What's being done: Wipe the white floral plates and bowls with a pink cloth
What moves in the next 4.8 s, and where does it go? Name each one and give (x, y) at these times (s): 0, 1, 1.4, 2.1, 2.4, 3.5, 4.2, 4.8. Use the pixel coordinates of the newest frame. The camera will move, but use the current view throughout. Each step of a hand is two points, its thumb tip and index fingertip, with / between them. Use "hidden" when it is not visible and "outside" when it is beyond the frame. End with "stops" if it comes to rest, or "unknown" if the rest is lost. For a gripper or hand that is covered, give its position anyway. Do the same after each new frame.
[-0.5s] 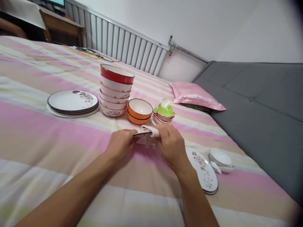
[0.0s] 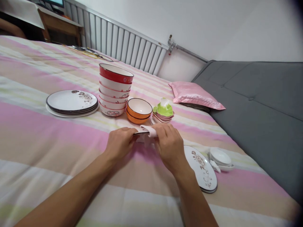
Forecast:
pink cloth: (150, 134) (149, 134) (158, 135) (150, 134) (151, 133) (157, 137) stops
left hand: (135, 135)/(138, 135) (139, 135)/(143, 132) (136, 136)/(134, 142) (140, 132)/(143, 130) (141, 136)/(143, 131) (140, 132)/(138, 136) stops
right hand: (156, 133)/(151, 129) (156, 134)/(149, 129) (164, 130)/(158, 124) (158, 132)/(152, 129) (156, 134)/(151, 130) (162, 130)/(157, 127) (160, 134)/(159, 123) (161, 130)/(154, 126)

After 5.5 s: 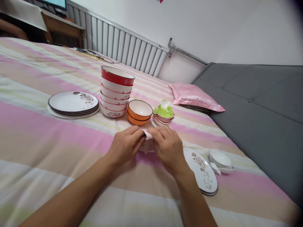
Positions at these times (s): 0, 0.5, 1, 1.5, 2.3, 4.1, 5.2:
white floral plate with dark rim: (147, 144) (147, 141) (147, 142) (146, 143) (149, 133) (150, 134) (148, 137)
pink cloth: (149, 138) (156, 138) (157, 139) (150, 139) (160, 134) hidden (153, 135)
left hand: (142, 136)/(140, 141) (139, 143)/(138, 146) (142, 134)/(141, 138) (143, 137)/(142, 140) (136, 135)/(138, 135) (140, 135)/(136, 140) (140, 139)/(138, 142)
right hand: (153, 137)/(147, 132) (160, 133)/(154, 127) (162, 132)/(155, 125) (155, 136)/(148, 131) (168, 128)/(161, 123) unknown

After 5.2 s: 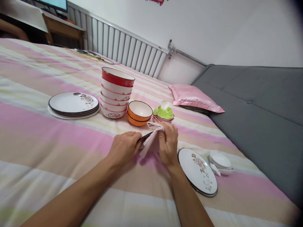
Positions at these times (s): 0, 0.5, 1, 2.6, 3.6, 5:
pink cloth: (153, 136) (163, 142) (161, 133) (163, 139) hidden (157, 134)
right hand: (161, 130)/(155, 124) (170, 128)/(165, 129) (170, 127)/(165, 122) (172, 126)/(166, 126) unknown

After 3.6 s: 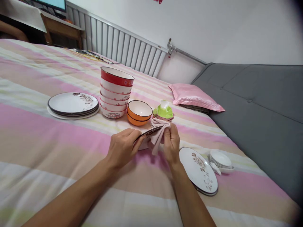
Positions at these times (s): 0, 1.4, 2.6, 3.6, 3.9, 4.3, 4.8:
white floral plate with dark rim: (150, 136) (149, 138) (150, 138) (147, 141) (149, 137) (144, 141) (148, 139)
pink cloth: hidden (157, 133) (156, 135) (150, 138) (155, 135) (147, 139) (154, 136)
left hand: (143, 136)/(141, 138) (144, 136)/(140, 141) (144, 139)/(141, 146) (140, 145)/(138, 152) (145, 137)/(140, 142) (144, 138)/(142, 139) (140, 144)/(138, 150)

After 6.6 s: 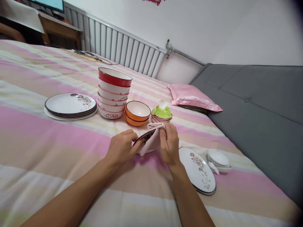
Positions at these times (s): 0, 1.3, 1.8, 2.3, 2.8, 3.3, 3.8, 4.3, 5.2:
pink cloth: (153, 137) (145, 140) (151, 137) (149, 138) (149, 137) (154, 136) (147, 138) (151, 137) (144, 141)
left hand: (142, 139)/(137, 145) (140, 138)/(137, 145) (137, 147)/(133, 154) (142, 138)/(136, 144) (140, 146)/(134, 150) (140, 139)/(137, 145) (142, 138)/(138, 141) (137, 143)/(134, 150) (140, 138)/(136, 143)
right hand: (162, 128)/(155, 126) (152, 133)/(146, 129) (161, 128)/(155, 126) (156, 131)/(150, 128) (156, 130)/(151, 127) (163, 128)/(157, 125) (153, 132)/(147, 129) (159, 129)/(153, 127) (149, 134)/(145, 131)

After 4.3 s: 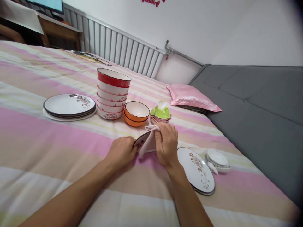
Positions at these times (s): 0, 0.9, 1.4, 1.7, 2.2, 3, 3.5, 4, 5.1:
pink cloth: (150, 137) (143, 141) stops
left hand: (136, 144)/(134, 151) (139, 138)/(135, 143) stops
right hand: (158, 130)/(152, 127) (148, 134)/(144, 131) stops

